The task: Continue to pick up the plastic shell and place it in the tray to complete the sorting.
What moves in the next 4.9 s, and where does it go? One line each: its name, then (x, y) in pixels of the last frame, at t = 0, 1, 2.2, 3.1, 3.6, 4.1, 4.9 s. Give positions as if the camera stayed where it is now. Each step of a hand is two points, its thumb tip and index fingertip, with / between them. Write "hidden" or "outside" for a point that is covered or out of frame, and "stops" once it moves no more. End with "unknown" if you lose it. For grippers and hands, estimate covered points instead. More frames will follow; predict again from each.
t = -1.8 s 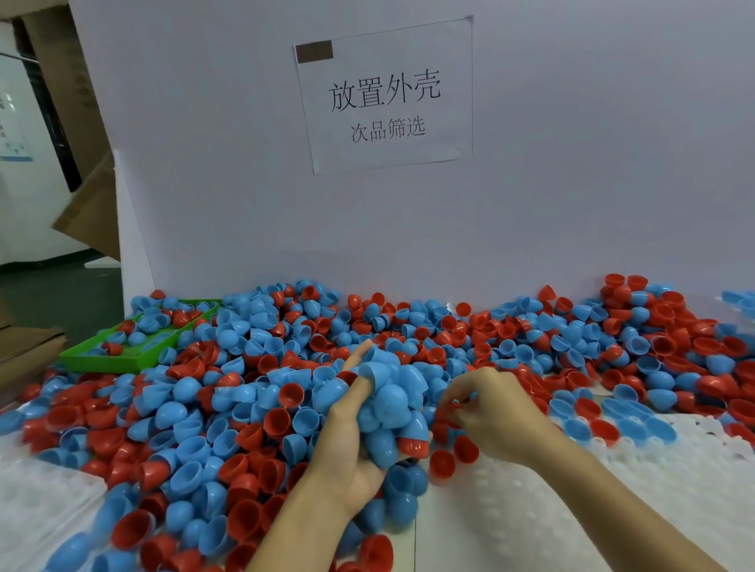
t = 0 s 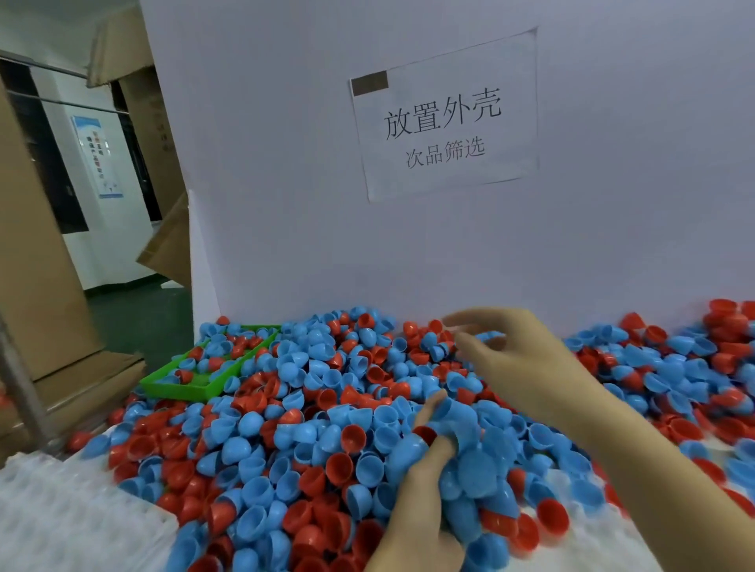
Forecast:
handful of mostly blue plastic shells: hidden (473, 467) (483, 479) (604, 513) (610, 519) (555, 486) (548, 485)
blue hinged plastic shell: hidden (587, 478) (667, 486) outside outside stops
red hinged plastic shell: hidden (508, 517) (523, 528) outside outside (612, 541) (616, 530)

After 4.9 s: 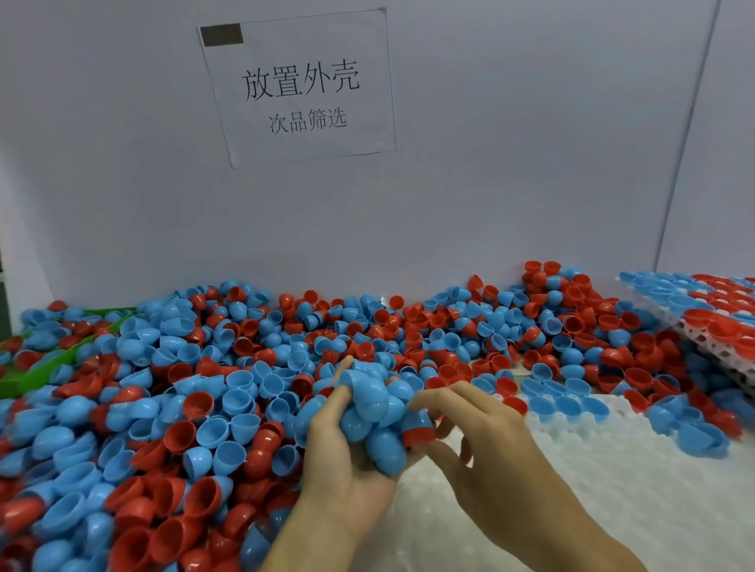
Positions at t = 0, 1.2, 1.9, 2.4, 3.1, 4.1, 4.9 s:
handful of mostly blue plastic shells: (373, 413) (387, 411) (395, 415) (387, 417) (378, 419) (348, 405) (353, 411)
red hinged plastic shell: (419, 436) (448, 406) (451, 422) (439, 416) (442, 404) (554, 347) (626, 371)
blue hinged plastic shell: hidden (422, 428) (434, 421) (424, 425) (433, 514) stops
left hand: (363, 369)/(383, 352) (376, 377)/(404, 375) (389, 384)/(414, 377) (375, 383)/(395, 380) (368, 384)/(379, 375) (342, 373)/(342, 356) (346, 380)/(344, 352)
right hand: (407, 447)/(394, 407) (443, 415)/(442, 402) (453, 402)/(443, 399) (431, 428)/(412, 406) (443, 413)/(422, 387) (573, 340)/(547, 336) (616, 372)/(598, 352)

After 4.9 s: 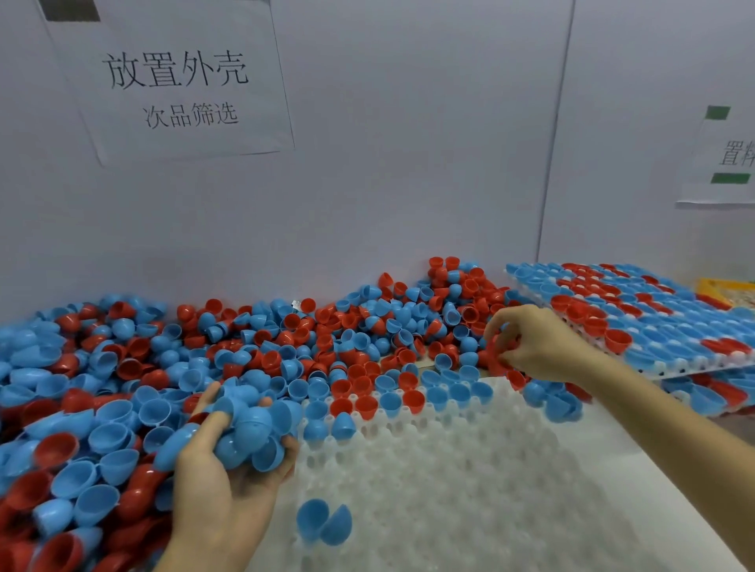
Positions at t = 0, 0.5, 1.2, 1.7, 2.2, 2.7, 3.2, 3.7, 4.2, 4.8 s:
handful of mostly blue plastic shells: (242, 430) (241, 429) (234, 427) (234, 423) (226, 422) stops
red hinged plastic shell: (500, 357) (498, 382) (489, 381) stops
blue hinged plastic shell: (324, 522) (324, 522) (324, 522) (324, 522) (324, 522) (324, 522) (331, 523) (358, 447) (381, 486) (369, 435)
blue plastic shell: (343, 427) (343, 427) (338, 423) (345, 415) (331, 423) (318, 452) (306, 456) stops
left hand: (234, 399)/(231, 369) (232, 399)/(229, 369) (227, 397)/(215, 367) (223, 395)/(210, 367) (213, 394)/(200, 364) (209, 394)/(197, 367) (210, 396)/(197, 366) stops
right hand: (497, 357)/(482, 341) (509, 375)/(469, 347) (340, 423)/(315, 402) (353, 401)/(316, 394) (326, 410)/(315, 400) (320, 433)/(309, 421) (335, 500)/(302, 506) (370, 430)/(340, 439) (352, 470)/(369, 478) (359, 434)/(332, 402)

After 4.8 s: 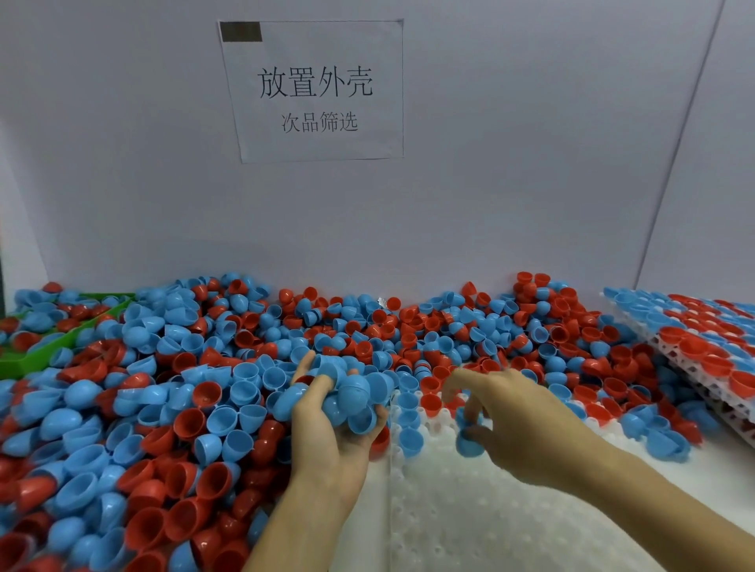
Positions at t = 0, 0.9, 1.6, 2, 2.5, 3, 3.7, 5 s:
handful of mostly blue plastic shells: (344, 396) (344, 396) (354, 395) (355, 397) (351, 398) (350, 398) (354, 396) (388, 408)
blue hinged plastic shell: (468, 433) (436, 436) stops
blue hinged plastic shell: (377, 388) (382, 386) (398, 354) (382, 381) (477, 393) (472, 409) (462, 434) (462, 434)
left hand: (337, 371)/(322, 343) (338, 370)/(329, 340) (357, 372)/(345, 341) (365, 381)/(344, 339) (356, 373)/(342, 340) (355, 373)/(342, 343) (358, 373)/(348, 339) (404, 402)/(393, 346)
right hand: (458, 430)/(435, 395) (381, 395)/(372, 368) (409, 350)/(413, 346) (394, 385)/(397, 385) (483, 408)/(485, 395) (473, 409)/(467, 402) (476, 406)/(452, 403) (428, 429)/(423, 432)

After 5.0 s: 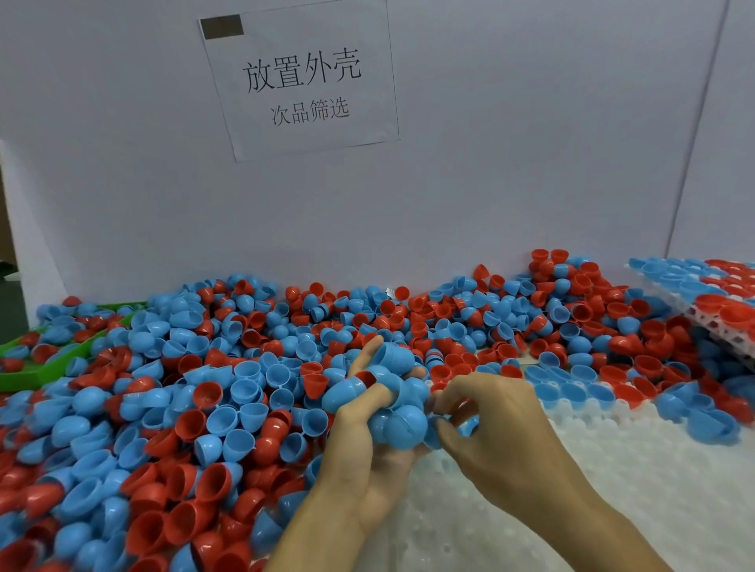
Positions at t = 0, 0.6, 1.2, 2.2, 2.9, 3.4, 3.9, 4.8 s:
handful of mostly blue plastic shells: (387, 399) (367, 390) (373, 390) (405, 408) (407, 408) (400, 403) (397, 403) (402, 407)
blue hinged plastic shell: (434, 425) (520, 369) (503, 425) hidden hidden hidden hidden hidden
blue hinged plastic shell: hidden hidden hidden (438, 361) (463, 359) (465, 360) (462, 375) (451, 410)
left hand: (402, 391)/(391, 333) (372, 375)/(365, 327) (381, 375)/(376, 328) (431, 402)/(434, 337) (429, 405)/(434, 344) (433, 415)/(425, 341) (419, 403)/(415, 340) (422, 406)/(415, 345)
right hand: (434, 420)/(428, 423) (515, 373)/(508, 361) (498, 413)/(490, 404) (456, 374)/(426, 354) (460, 367)/(458, 351) (465, 365)/(462, 349) (463, 384)/(457, 360) (456, 387)/(451, 376)

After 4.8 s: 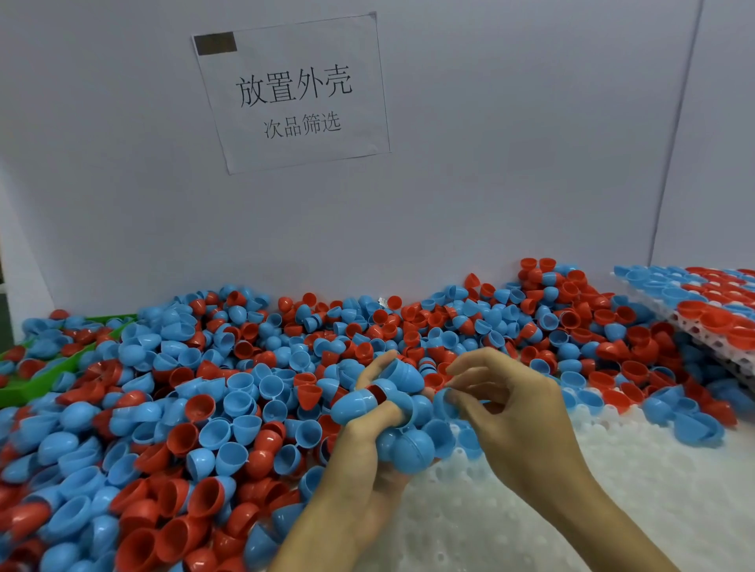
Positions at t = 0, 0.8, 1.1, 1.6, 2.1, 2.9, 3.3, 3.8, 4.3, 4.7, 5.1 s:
handful of mostly blue plastic shells: (395, 416) (395, 421) (391, 416) (394, 416) (398, 418) (420, 440) (418, 438) (419, 437) (423, 438) (417, 431) (417, 431)
blue hinged plastic shell: (444, 419) (432, 418) (516, 360) (528, 433) hidden hidden hidden hidden hidden hidden hidden
blue hinged plastic shell: hidden hidden (398, 378) (397, 376) (406, 376) (443, 386) (438, 382) (441, 395) (446, 393) (443, 391) (439, 392)
left hand: (415, 415)/(408, 354) (415, 414)/(404, 356) (408, 412)/(398, 357) (413, 412)/(401, 354) (422, 418)/(414, 353) (454, 442)/(455, 373) (453, 446)/(442, 378) (450, 443)/(442, 382) (453, 438)/(453, 380) (457, 432)/(451, 392) (444, 424)/(448, 392)
right hand: (448, 395)/(444, 385) (426, 425)/(418, 410) (512, 365)/(515, 351) (531, 432)/(513, 424) (486, 392)/(472, 367) (439, 393)/(435, 375) (444, 390)/(450, 377) (444, 386)/(447, 392) (453, 395)/(444, 385) (442, 401)/(462, 385) (442, 405)/(442, 394)

